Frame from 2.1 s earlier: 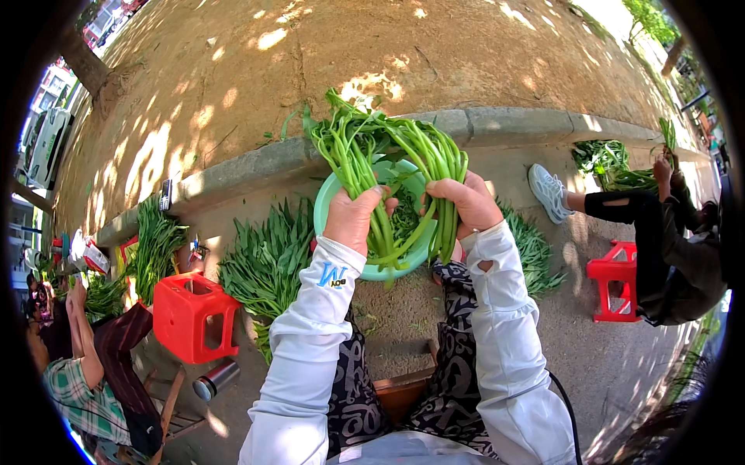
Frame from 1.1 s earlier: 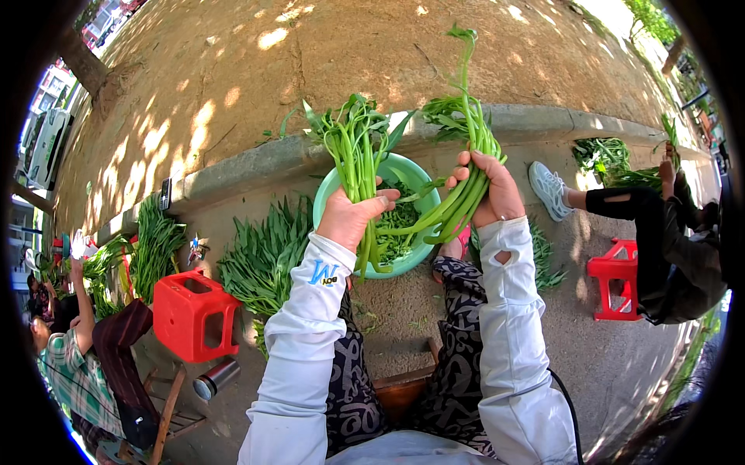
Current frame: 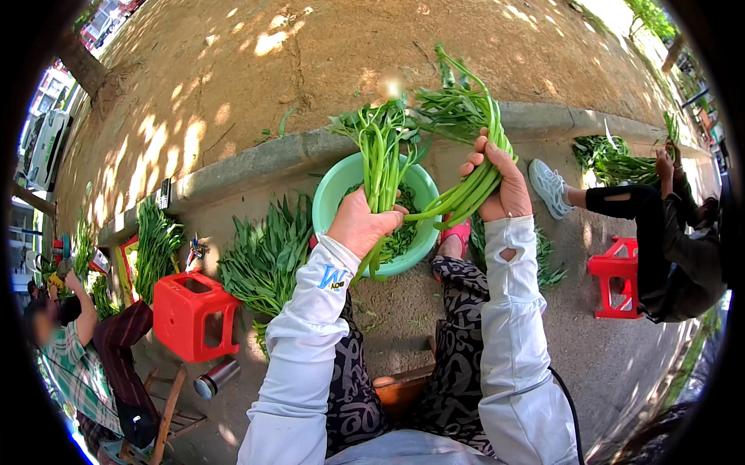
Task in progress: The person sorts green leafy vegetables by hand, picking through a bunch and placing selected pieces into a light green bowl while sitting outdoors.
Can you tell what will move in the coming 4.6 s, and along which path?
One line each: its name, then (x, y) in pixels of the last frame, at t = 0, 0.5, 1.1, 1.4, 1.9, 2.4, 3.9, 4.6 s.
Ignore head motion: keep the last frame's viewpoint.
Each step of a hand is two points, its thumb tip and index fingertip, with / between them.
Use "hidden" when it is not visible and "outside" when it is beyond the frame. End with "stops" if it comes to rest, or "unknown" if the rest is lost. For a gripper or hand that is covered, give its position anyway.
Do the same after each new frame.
bunch of water spinach: (380, 174) (395, 181) (365, 174) (350, 174) (356, 173) (368, 168) (335, 175) (380, 170)
bunch of water spinach: (484, 157) (500, 152) (490, 152) (490, 153) (484, 168) (427, 168) (489, 174) (489, 161)
left hand: (401, 217)/(398, 194) (415, 225)/(413, 203) (390, 201)/(385, 188) (377, 191)/(368, 180) (378, 180)/(379, 173) (392, 182)/(393, 169) (368, 187)/(361, 170) (404, 213)/(401, 189)
right hand: (494, 144)/(488, 132) (499, 144)/(499, 135) (491, 145)/(490, 136) (490, 145)/(490, 137) (486, 148)/(479, 147) (406, 192)/(404, 175) (497, 152)/(487, 148) (489, 152)/(481, 148)

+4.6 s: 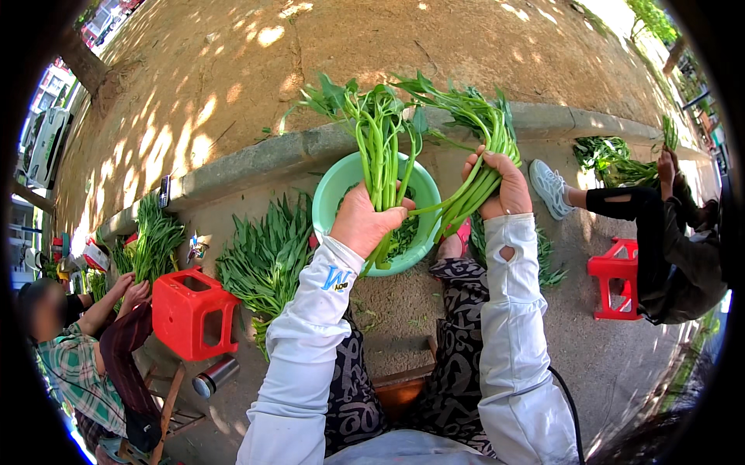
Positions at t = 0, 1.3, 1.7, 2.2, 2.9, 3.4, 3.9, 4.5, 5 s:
bunch of water spinach: (380, 169) (354, 186) (367, 182) (359, 184) (338, 212) (356, 229) (330, 283) (349, 289) (311, 288)
bunch of water spinach: (489, 160) (486, 174) (490, 174) (478, 166) (510, 194) (413, 238) (521, 257) (408, 285) (495, 278)
left hand: (403, 212)/(400, 188) (381, 189)/(380, 183) (394, 199)/(391, 188) (383, 202)/(379, 187) (367, 239)/(366, 218) (382, 260)/(383, 238) (360, 313)/(360, 277) (370, 318)/(377, 298) (338, 303)/(334, 286)
right hand: (489, 151)/(481, 147) (497, 153)/(492, 146) (503, 153)/(501, 151) (457, 168)/(457, 167) (508, 204)/(506, 195) (383, 294)/(384, 253) (483, 266)/(481, 259) (373, 339)/(374, 310) (473, 286)/(467, 280)

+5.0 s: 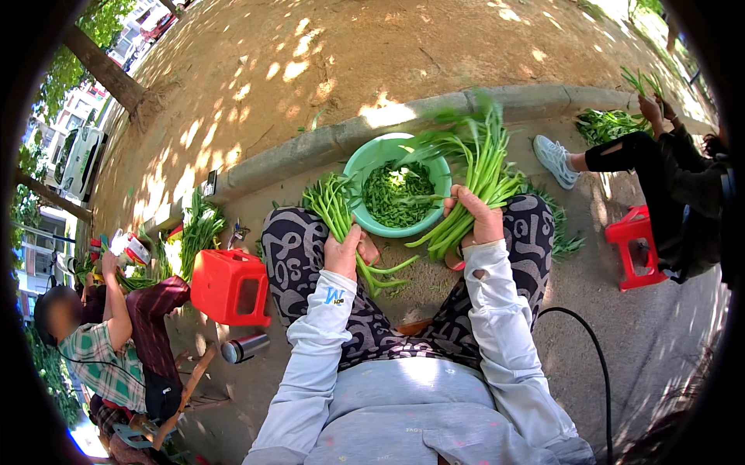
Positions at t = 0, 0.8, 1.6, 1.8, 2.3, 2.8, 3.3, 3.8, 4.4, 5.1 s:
bunch of water spinach: (338, 216) (358, 219) (337, 213) (328, 211) (368, 214) (363, 217) (369, 217) (355, 221) (368, 215) (343, 232)
bunch of water spinach: (480, 184) (418, 198) (448, 198) (465, 197) (452, 202) (447, 203) (451, 202) (444, 198) stops
left hand: (359, 227)/(356, 218) (380, 239)/(378, 226) (345, 225)/(346, 228) (338, 222)/(348, 220) (382, 247)/(386, 243) (384, 249)/(385, 239) (385, 250)/(385, 239) (377, 248)/(376, 238) (381, 251)/(381, 243) (364, 238)/(359, 231)
right hand: (461, 190)/(457, 189) (396, 244)/(397, 226) (434, 206)/(434, 204) (461, 189)/(458, 191) (455, 188)/(451, 192) (442, 191)/(442, 192) (445, 195)/(441, 192) (437, 201)/(433, 196) stops

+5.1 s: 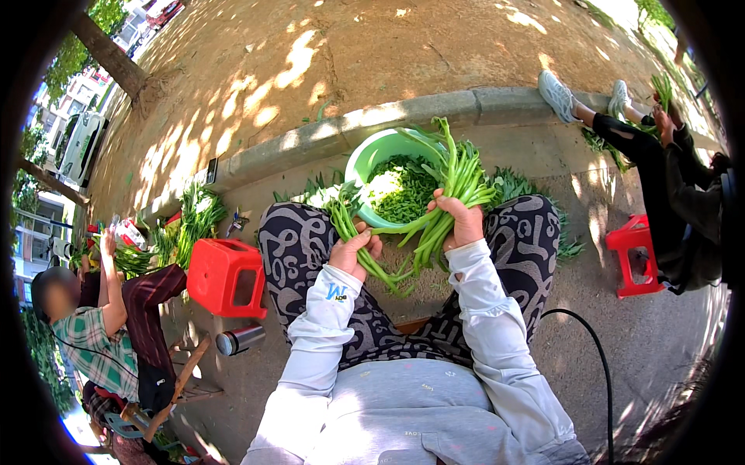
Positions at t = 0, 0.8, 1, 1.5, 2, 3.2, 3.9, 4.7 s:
bunch of water spinach: (346, 226) (364, 216) (365, 213) (361, 216) (339, 217) (368, 215) (345, 217) (362, 213)
bunch of water spinach: (454, 195) (431, 200) (415, 203) (407, 204) (447, 201) (440, 196) (437, 199) (428, 202)
left hand: (367, 232)/(362, 225) (371, 223)/(385, 218) (376, 224)/(390, 217) (377, 229)/(383, 220) (360, 223)/(358, 218) (385, 242)/(384, 231) (365, 221)/(362, 217) (384, 235)/(379, 230)
right hand: (443, 198)/(443, 191) (412, 216)/(412, 209) (393, 233)/(393, 212) (391, 240)/(391, 213) (436, 198)/(437, 192) (422, 210)/(424, 199) (419, 214)/(420, 203) (411, 220)/(414, 202)

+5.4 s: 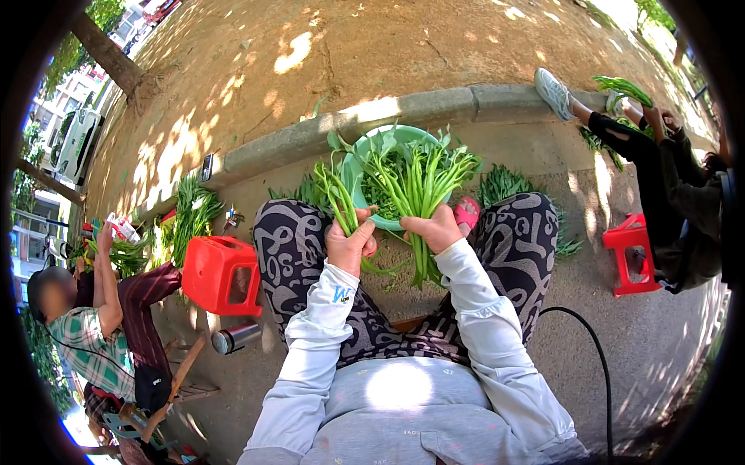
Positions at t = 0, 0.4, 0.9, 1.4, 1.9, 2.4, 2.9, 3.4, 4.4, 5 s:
bunch of water spinach: (343, 209) (368, 207) (352, 212) (371, 211) (347, 214) (365, 209) (365, 211) (357, 213) (372, 209) (349, 204)
bunch of water spinach: (421, 198) (423, 195) (423, 198) (422, 199) (422, 198) (421, 200) (420, 200) (420, 199) (416, 192) (448, 185)
left hand: (371, 222)/(366, 216) (384, 234)/(380, 224) (375, 223)/(370, 219) (385, 234)/(384, 227) (369, 224)/(364, 220) (386, 233)/(382, 219) (384, 235)/(382, 228) (384, 230)/(379, 224) (393, 239)/(388, 231) (358, 215)/(362, 206)
right hand: (404, 220)/(407, 202) (407, 217)/(411, 200) (405, 216)/(409, 201) (405, 216)/(409, 199) (403, 216)/(407, 200) (403, 218)/(407, 200) (404, 215)/(407, 200) (404, 213)/(407, 200) (392, 219)/(398, 195) (423, 202)/(430, 189)

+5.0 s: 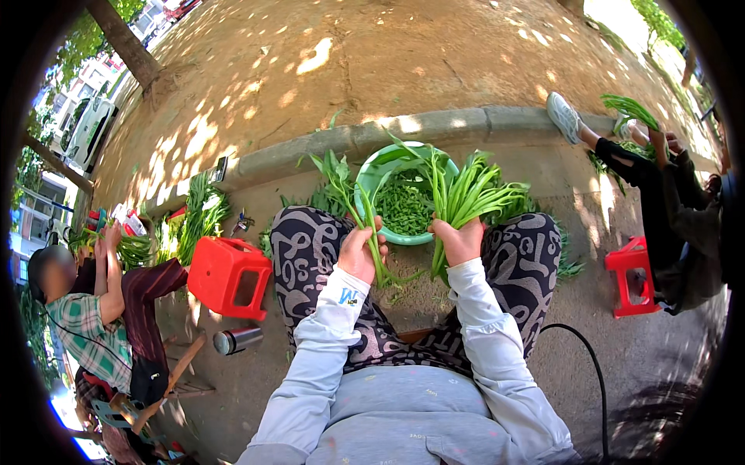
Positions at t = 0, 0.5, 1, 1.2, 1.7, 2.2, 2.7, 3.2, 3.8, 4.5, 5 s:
bunch of water spinach: (460, 203) (411, 217) (416, 219) (417, 219) (463, 207) (413, 219) (408, 219) (388, 223) (371, 216) (348, 230) (376, 218)
single water spinach stalk: hidden hidden hidden hidden hidden hidden hidden hidden hidden (511, 192) (418, 216)
left hand: (372, 227)/(376, 219) (370, 225)/(380, 219) (376, 229)/(386, 215) (381, 233)/(387, 216) (372, 238)/(373, 222) (387, 240)/(395, 235) (388, 236)/(402, 229) (406, 254)/(411, 238) (399, 244)/(399, 231) (353, 219)/(357, 213) (400, 249)/(399, 230)
right hand: (436, 218)/(443, 206) (399, 252)/(400, 229) (404, 246)/(404, 226) (404, 245)/(405, 226) (446, 216)/(450, 212) (398, 247)/(402, 226) (392, 256)/(399, 227) (388, 277)/(386, 241) (403, 257)/(409, 247) (472, 206)/(475, 203) (403, 237)/(405, 241)

